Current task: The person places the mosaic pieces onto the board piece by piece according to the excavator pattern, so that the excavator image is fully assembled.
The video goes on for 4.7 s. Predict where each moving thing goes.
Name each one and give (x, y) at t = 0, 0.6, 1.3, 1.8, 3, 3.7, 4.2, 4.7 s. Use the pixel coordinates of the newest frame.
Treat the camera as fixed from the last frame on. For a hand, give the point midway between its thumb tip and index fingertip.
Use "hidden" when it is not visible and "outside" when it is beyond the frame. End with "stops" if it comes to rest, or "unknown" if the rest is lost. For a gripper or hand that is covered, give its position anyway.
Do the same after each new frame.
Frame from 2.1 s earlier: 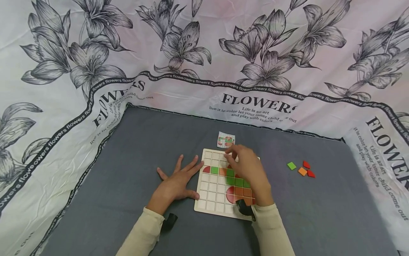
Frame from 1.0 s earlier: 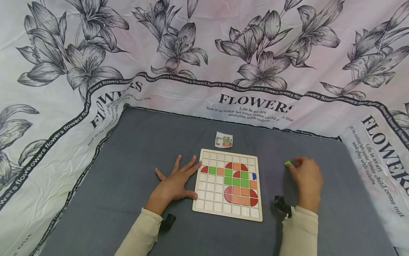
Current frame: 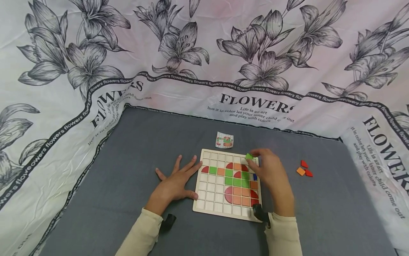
green square tile: (249, 156) (210, 175) (204, 177) stops
orange square tile: (301, 171) (301, 171) (301, 171) (301, 171) (301, 171) (300, 170) (293, 170) (276, 168)
right hand: (252, 157) (213, 175) (206, 178) (204, 179) (256, 157) (306, 171) (297, 170) (280, 171)

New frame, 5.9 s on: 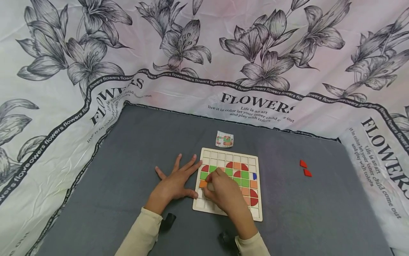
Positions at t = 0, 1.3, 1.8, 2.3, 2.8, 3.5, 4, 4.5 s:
red quarter-circle tile: (307, 173) (307, 173) (307, 173) (308, 172) (307, 174) hidden hidden (217, 180)
right hand: (209, 184) (211, 180) (265, 161) (308, 168) (305, 172) (286, 160) (247, 168) (220, 175)

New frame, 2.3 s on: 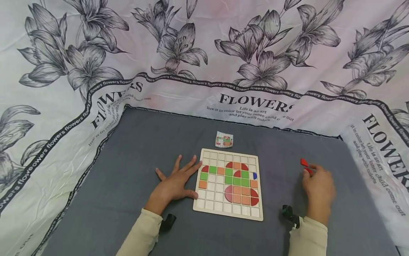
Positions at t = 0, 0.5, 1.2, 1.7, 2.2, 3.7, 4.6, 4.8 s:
red quarter-circle tile: (309, 171) (307, 173) hidden hidden (217, 181) hidden (202, 194) (202, 194)
right hand: (309, 167) (305, 170) (286, 159) (246, 168) (220, 175) (205, 192) (224, 178) (242, 170)

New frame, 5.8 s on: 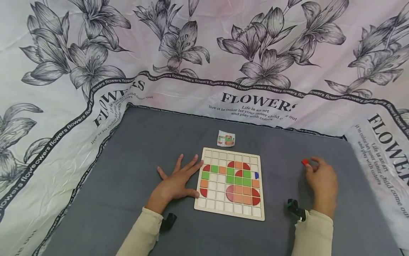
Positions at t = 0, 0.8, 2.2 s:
small red wedge tile: (305, 162) (291, 167) (210, 193)
right hand: (311, 160) (294, 164) (216, 191)

